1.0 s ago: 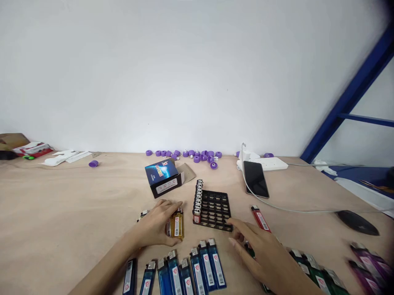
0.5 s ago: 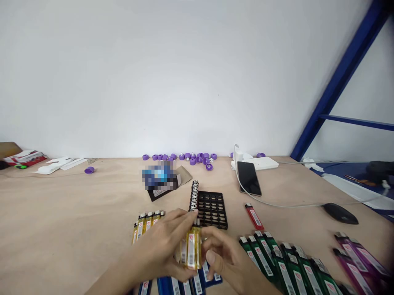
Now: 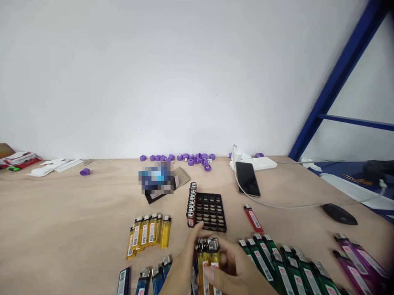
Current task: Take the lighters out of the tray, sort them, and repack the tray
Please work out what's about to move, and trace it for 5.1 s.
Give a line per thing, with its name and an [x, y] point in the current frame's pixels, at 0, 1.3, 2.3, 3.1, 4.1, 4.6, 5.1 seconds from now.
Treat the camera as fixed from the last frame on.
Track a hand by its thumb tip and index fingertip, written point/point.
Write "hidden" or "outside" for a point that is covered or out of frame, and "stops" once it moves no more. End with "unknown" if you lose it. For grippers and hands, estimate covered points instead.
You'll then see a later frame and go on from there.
yellow lighter: [214, 262] [211, 265] [198, 216] hidden [196, 216] stops
yellow lighter: [206, 264] [199, 274] [172, 225] [201, 266] [201, 210] stops
yellow lighter: [200, 262] hidden hidden [175, 241] [182, 247] [170, 233] [176, 249]
left hand: [212, 277]/[205, 228] [222, 291]/[238, 273] [187, 217]/[190, 206] [198, 238]/[205, 215] [174, 252]/[194, 214] [190, 241]/[193, 247] [192, 266]/[197, 277]
right hand: [202, 271]/[192, 248] [205, 240]/[213, 262] [198, 212]/[197, 209] [195, 243]/[190, 244] [205, 206]/[197, 189] [201, 211]/[193, 197] [187, 237]/[172, 231]

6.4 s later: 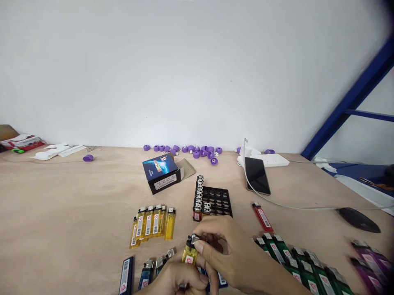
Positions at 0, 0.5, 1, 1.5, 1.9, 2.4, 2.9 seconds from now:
yellow lighter: [190, 256] [187, 248] [189, 257] [219, 190] [210, 199] [208, 200] [207, 202]
left hand: [204, 282]/outside [200, 273]/[192, 288] [196, 242]/[193, 292] [191, 228]/[200, 210] [185, 227]/[205, 204] [187, 226]/[202, 203] [170, 218]/[176, 195]
right hand: [200, 243]/[210, 261] [195, 247]/[197, 250] [191, 243]/[197, 249] [222, 185]/[221, 188] [212, 198]/[211, 203] [211, 201]/[206, 201] [213, 205]/[207, 206]

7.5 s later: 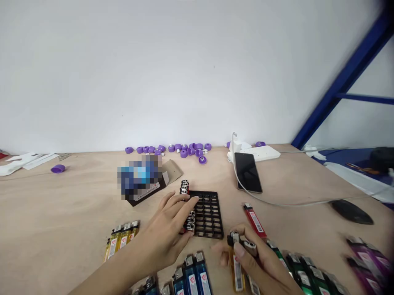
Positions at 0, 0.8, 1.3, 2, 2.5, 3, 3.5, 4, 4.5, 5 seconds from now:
yellow lighter: hidden [195, 206] [193, 208] [190, 217] stops
yellow lighter: hidden [207, 201] [204, 204] [215, 222] [203, 270] [214, 186] [198, 204] [191, 207] stops
yellow lighter: hidden hidden hidden hidden [145, 250] [145, 250] [145, 250] [145, 250] [150, 242] [162, 221]
left hand: [187, 227]/[200, 198] [184, 231]/[196, 195] [184, 230]/[196, 196] [184, 223]/[187, 199] [210, 272]/outside [180, 211]/[185, 198] [186, 231]/[197, 206] [148, 212]/[150, 206] [159, 225]/[163, 223] [169, 204]/[176, 193]

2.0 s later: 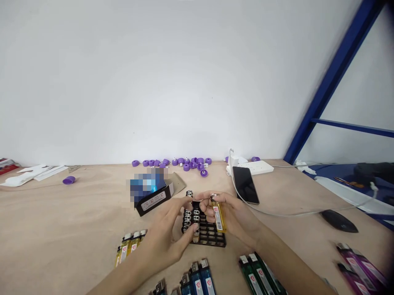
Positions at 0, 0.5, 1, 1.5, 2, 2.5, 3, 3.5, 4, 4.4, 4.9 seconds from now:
yellow lighter: [218, 216] [212, 243] [216, 191] [203, 209] [196, 213] stops
yellow lighter: hidden [160, 247] [160, 247] [160, 247] [160, 247] [163, 242] [177, 218] [191, 236] [210, 201] [205, 204] [202, 208]
left hand: [192, 224]/[194, 203] [215, 254]/[206, 285] [188, 213]/[192, 203] [192, 234]/[202, 211] [158, 218]/[159, 213] [166, 231]/[170, 230] [178, 209]/[183, 201] [191, 220]/[189, 189] [185, 215]/[191, 192] [189, 243]/[199, 205] [187, 242]/[198, 208]
right hand: [212, 197]/[199, 198] [194, 219]/[190, 229] [216, 185]/[212, 184] [202, 209]/[199, 207] [204, 212]/[192, 197] [211, 223]/[192, 197] [207, 213]/[193, 196] [193, 215]/[191, 216] [211, 189]/[211, 190] [208, 195]/[207, 197] [203, 203]/[199, 205]

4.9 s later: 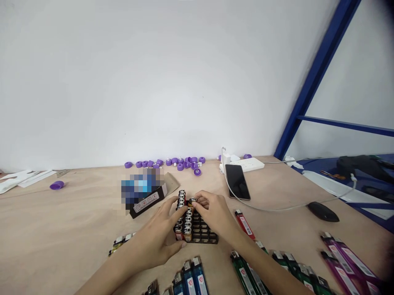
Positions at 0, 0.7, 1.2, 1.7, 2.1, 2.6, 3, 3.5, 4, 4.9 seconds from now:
yellow lighter: [131, 255] [131, 255] [133, 249] [145, 243] [157, 237] [158, 236] [157, 236] [153, 233] [178, 252] [179, 238]
yellow lighter: [121, 263] [121, 263] [121, 263] [133, 255] [150, 239] [152, 239] [152, 241] [147, 240] [169, 263] [170, 238]
left hand: [179, 241]/[190, 206] [122, 266]/[139, 233] [128, 270]/[137, 240] [146, 258]/[148, 230] [163, 232]/[162, 212] [163, 218]/[158, 211] [159, 221]/[160, 209] [159, 220]/[159, 197] [174, 262]/[179, 201] [195, 239]/[193, 222]
right hand: [195, 202]/[191, 204] [197, 208]/[185, 202] [205, 193]/[195, 184] [209, 191]/[201, 179] [209, 188]/[205, 172] [211, 187]/[206, 166] [212, 186]/[207, 166] [207, 188]/[203, 178] [179, 255]/[178, 262] [180, 226]/[176, 219]

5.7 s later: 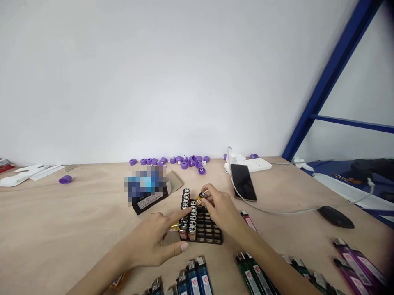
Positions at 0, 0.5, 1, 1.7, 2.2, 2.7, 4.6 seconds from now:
yellow lighter: [175, 227] [175, 226] [173, 232] [198, 197] [195, 197] [193, 198] hidden
bunch of three yellow lighters: [117, 284] [117, 284] [117, 284] [117, 284] [117, 284] [120, 262] [203, 233]
right hand: [205, 198]/[199, 194] [203, 206]/[187, 198] [184, 227]/[180, 221] [201, 194]/[198, 195] [199, 199]/[190, 189] [207, 207]/[197, 179] [214, 209]/[197, 201]

